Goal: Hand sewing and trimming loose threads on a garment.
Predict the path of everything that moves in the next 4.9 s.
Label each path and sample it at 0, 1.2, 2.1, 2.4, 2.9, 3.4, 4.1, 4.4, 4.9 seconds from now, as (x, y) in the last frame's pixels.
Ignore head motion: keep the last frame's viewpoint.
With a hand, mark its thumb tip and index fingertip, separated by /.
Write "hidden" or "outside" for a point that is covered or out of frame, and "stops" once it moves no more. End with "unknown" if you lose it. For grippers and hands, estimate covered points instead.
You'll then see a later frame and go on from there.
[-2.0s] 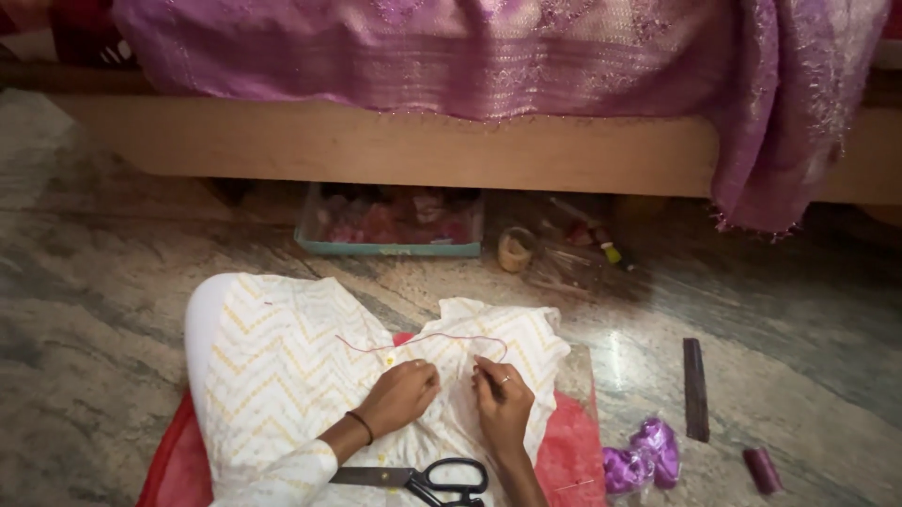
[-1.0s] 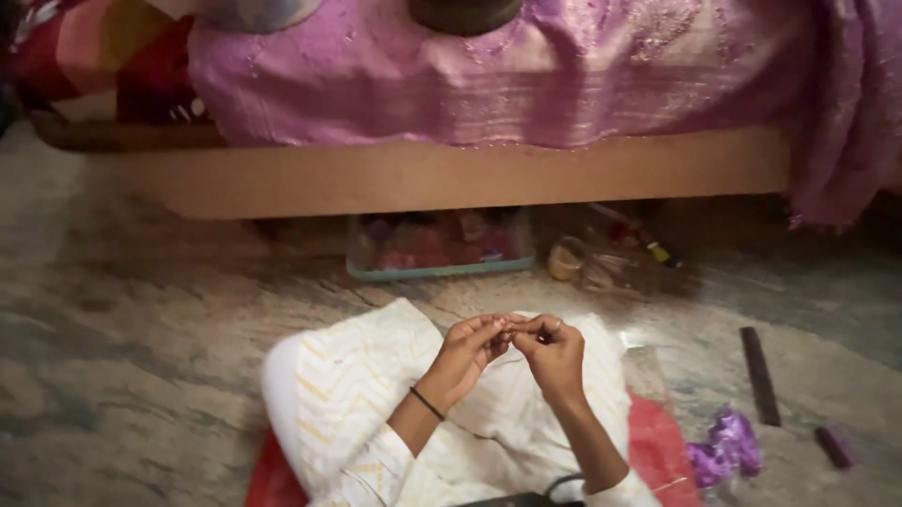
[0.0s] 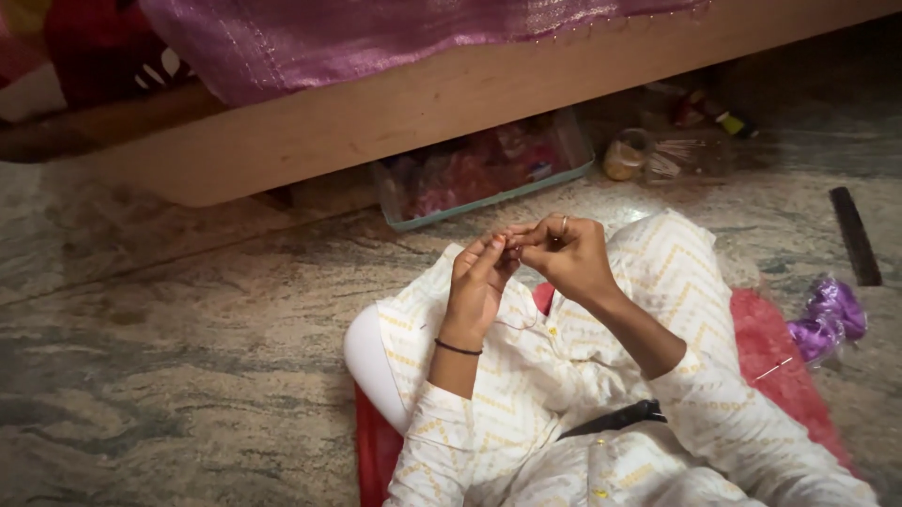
needle with purple thread: (513, 246) (545, 183) (481, 111) (481, 108) (477, 107) (476, 107) (480, 101) stops
purple embroidered saree: (409, 31) (409, 31) outside outside outside outside outside stops
left hand: (496, 238)/(509, 232) (508, 193)/(509, 189) (466, 94)/(468, 105) stops
right hand: (521, 249)/(524, 249) (582, 156)/(576, 154) (492, 111)/(490, 105) (491, 110)/(491, 100) (485, 111)/(487, 101) stops

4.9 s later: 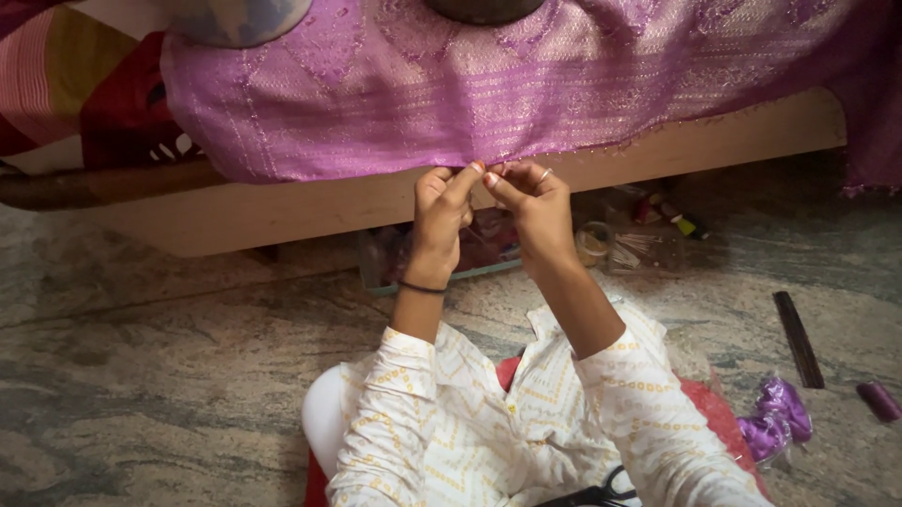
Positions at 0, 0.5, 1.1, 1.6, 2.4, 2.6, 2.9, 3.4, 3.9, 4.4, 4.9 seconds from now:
needle with purple thread: (486, 172) (482, 153) (505, 194) (502, 252) (513, 284) (514, 288) (513, 290) (510, 291) (527, 225) (510, 216) (509, 220)
purple embroidered saree: (505, 87) (504, 85) (488, 68) (488, 68) (496, 72) (498, 72) (498, 70) (512, 73) (523, 80) stops
left hand: (475, 164)/(475, 179) (477, 164)/(476, 174) (470, 190)/(480, 175) (467, 177)/(476, 168) (465, 159)/(472, 154) (464, 155)/(467, 155) (463, 153)/(463, 157) (470, 158)/(472, 156) (495, 206)/(496, 203) (489, 209)/(496, 206) (496, 216)/(502, 216)
right hand: (491, 179)/(497, 173) (497, 152)/(504, 143) (576, 193)/(572, 195) (529, 347)/(533, 348) (554, 436)/(554, 436) (557, 446)/(556, 446) (555, 448)/(554, 447) (549, 441)/(544, 442) (550, 241)/(545, 231) (531, 225)/(542, 235) (520, 223)/(519, 212)

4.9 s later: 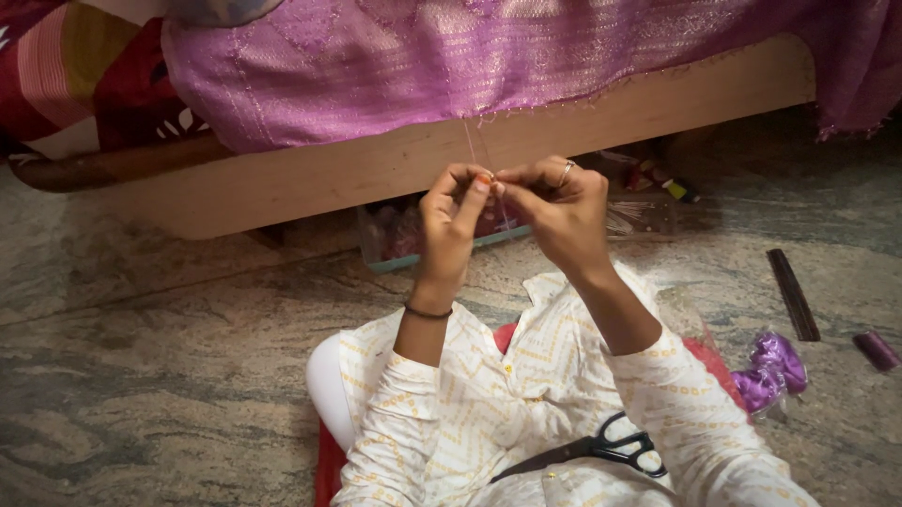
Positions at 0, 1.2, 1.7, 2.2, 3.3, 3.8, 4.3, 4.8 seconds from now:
needle with purple thread: (493, 182) (493, 247) (469, 147) (476, 138) (473, 108) (474, 112) (466, 137) (453, 143)
purple embroidered saree: (493, 59) (493, 59) (493, 59) (493, 59) (503, 23) (510, 33) (499, 43) (499, 43)
left hand: (481, 179)/(487, 179) (461, 152)/(464, 152) (459, 152)/(463, 158) (467, 140)/(467, 144) (466, 106)/(465, 100) (463, 113)/(469, 117) (454, 136)/(459, 129) (447, 148)/(449, 155)
right hand: (503, 184)/(502, 173) (508, 331)/(502, 328) (475, 139)/(472, 139) (481, 130)/(480, 124) (488, 96)/(481, 102) (482, 109)/(488, 102) (477, 141)/(476, 139) (490, 130)/(483, 136)

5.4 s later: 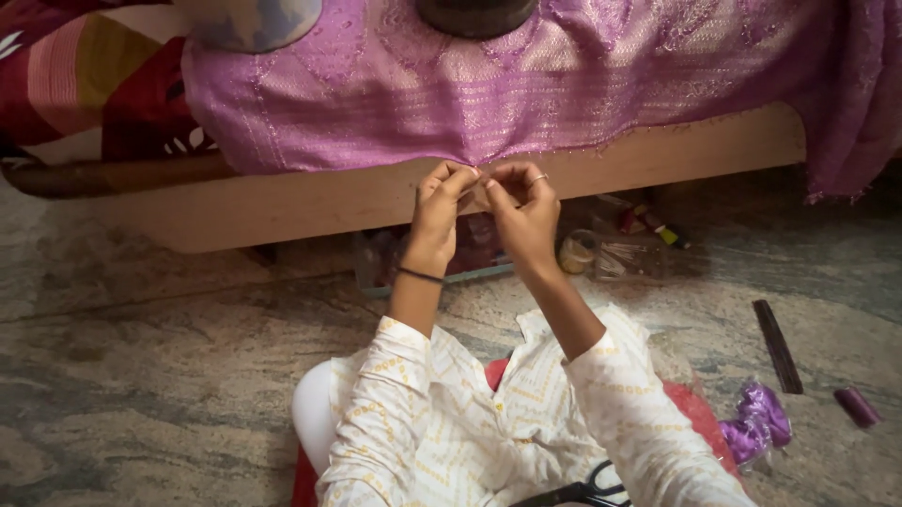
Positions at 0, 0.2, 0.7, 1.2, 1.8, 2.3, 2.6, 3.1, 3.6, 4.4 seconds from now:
needle with purple thread: (479, 177) (477, 177) (464, 172) (458, 159) (456, 165) (452, 172) (463, 162) (459, 183) (466, 184) (453, 181)
purple embroidered saree: (519, 92) (514, 96) (509, 86) (504, 87) (492, 94) (492, 96) (495, 99) (494, 102) (503, 93) (497, 87)
left hand: (471, 171)/(473, 175) (470, 175)/(472, 179) (455, 166)/(452, 172) (442, 161)/(447, 166) (443, 148)/(456, 165) (438, 151)/(453, 193) (453, 148)/(456, 178) (451, 177)/(457, 187) (462, 177)/(468, 179) (447, 181)/(447, 188)
right hand: (490, 178)/(492, 171) (485, 179)/(484, 168) (471, 201)/(475, 177) (468, 163)/(468, 155) (466, 184)/(459, 170) (467, 202)/(460, 188) (471, 181)/(466, 174) (471, 192)/(472, 187) (465, 211)/(461, 202) (560, 48)/(555, 52)

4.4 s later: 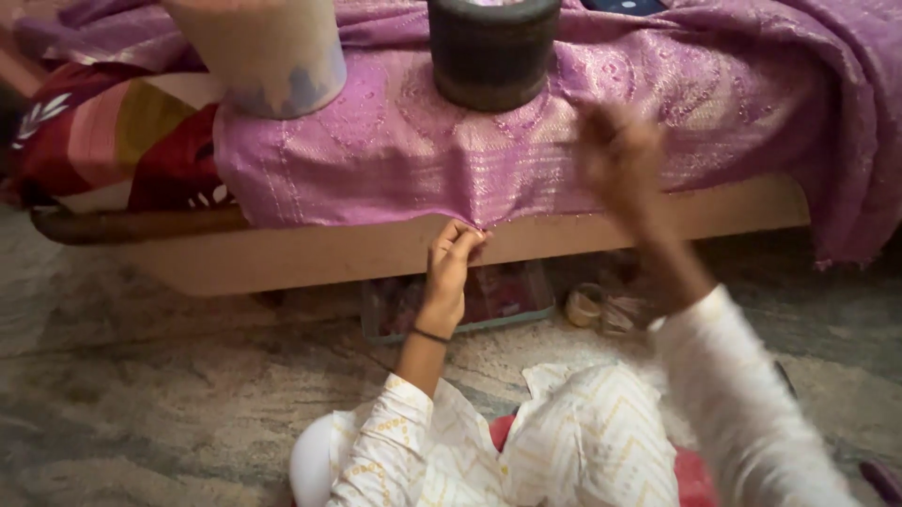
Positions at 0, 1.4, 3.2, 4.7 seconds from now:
needle with purple thread: (483, 234) (488, 246) (470, 219) (481, 228)
purple embroidered saree: (528, 148) (531, 155) (557, 127) (535, 145)
dark blue phone: (624, 4) (681, 18) hidden hidden
left hand: (477, 234)/(477, 240) (483, 245)/(484, 248) (469, 222)/(470, 225) (470, 221)/(471, 223)
right hand: (592, 116)/(587, 120) (688, 50)/outside unknown

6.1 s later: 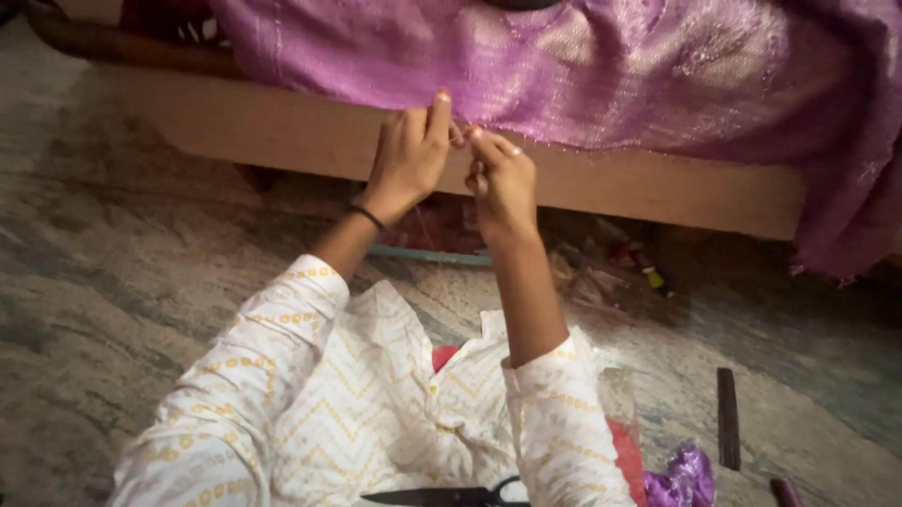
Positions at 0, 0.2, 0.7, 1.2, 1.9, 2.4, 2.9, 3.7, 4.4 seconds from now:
needle with purple thread: (462, 137) (462, 128) (485, 129) (484, 135) (490, 130) (481, 129) (478, 126) (471, 141) (463, 163)
purple embroidered saree: (543, 73) (545, 60) (554, 65) (551, 68) (555, 71) (554, 74) (555, 69) stops
left hand: (448, 93)/(453, 131) (439, 90)/(447, 126) (473, 76)/(471, 132) (487, 94)/(461, 152) (485, 125)/(484, 124) (475, 116)/(476, 118) (471, 118)/(474, 114) (453, 142)/(450, 139) (455, 162)/(453, 167)
right hand: (473, 132)/(465, 135) (481, 132)/(480, 128) (487, 137)/(492, 130) (486, 147)/(480, 138) (503, 127)/(497, 128) (483, 132)/(485, 124) (477, 135)/(479, 124) (489, 142)/(491, 135) (488, 149)/(480, 151)

